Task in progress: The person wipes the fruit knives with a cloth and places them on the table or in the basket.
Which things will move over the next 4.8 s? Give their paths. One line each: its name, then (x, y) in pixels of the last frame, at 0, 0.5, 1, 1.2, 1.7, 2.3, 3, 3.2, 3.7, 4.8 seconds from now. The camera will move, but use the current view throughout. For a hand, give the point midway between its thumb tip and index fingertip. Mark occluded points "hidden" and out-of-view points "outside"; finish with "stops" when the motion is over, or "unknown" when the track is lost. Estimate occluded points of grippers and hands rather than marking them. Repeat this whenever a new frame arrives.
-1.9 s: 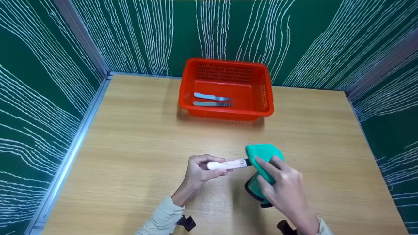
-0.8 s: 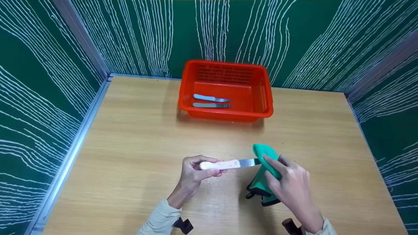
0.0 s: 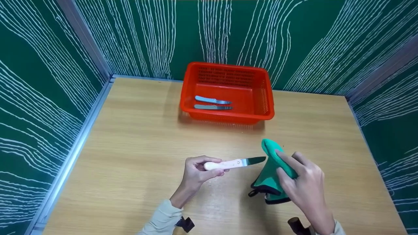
green cloth with black trim: (272, 173) (262, 174) (260, 175) (261, 175) (265, 177) (265, 176) (257, 177) (259, 178) (270, 181) (272, 178)
right hand: (287, 157) (264, 166) (263, 166) (267, 164) (278, 161) (278, 161) (260, 169) (265, 167) (278, 166) (287, 162)

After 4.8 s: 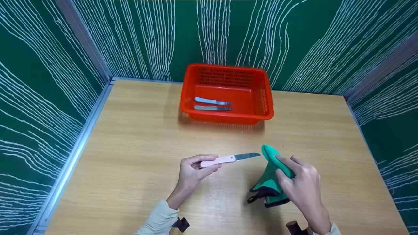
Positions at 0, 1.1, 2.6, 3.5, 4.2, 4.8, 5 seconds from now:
green cloth with black trim: (272, 177) (258, 175) (260, 177) (259, 177) (265, 174) (256, 171) (256, 172)
right hand: (287, 161) (257, 166) (273, 161) (263, 166) (278, 158) (257, 165) (256, 165)

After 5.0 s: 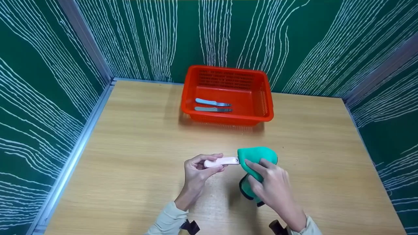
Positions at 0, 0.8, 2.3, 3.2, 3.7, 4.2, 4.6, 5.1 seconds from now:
pink-handled fruit knife: (233, 160) (232, 160) (230, 159) (213, 112) (212, 95) stops
green cloth with black trim: (256, 172) (262, 177) (257, 174) (305, 169) (301, 162) (297, 161) stops
left hand: (229, 162) (225, 161) (224, 157) (210, 115) (213, 95) (216, 89) stops
right hand: (257, 165) (272, 163) (263, 161) (321, 152) (312, 152) (289, 152) stops

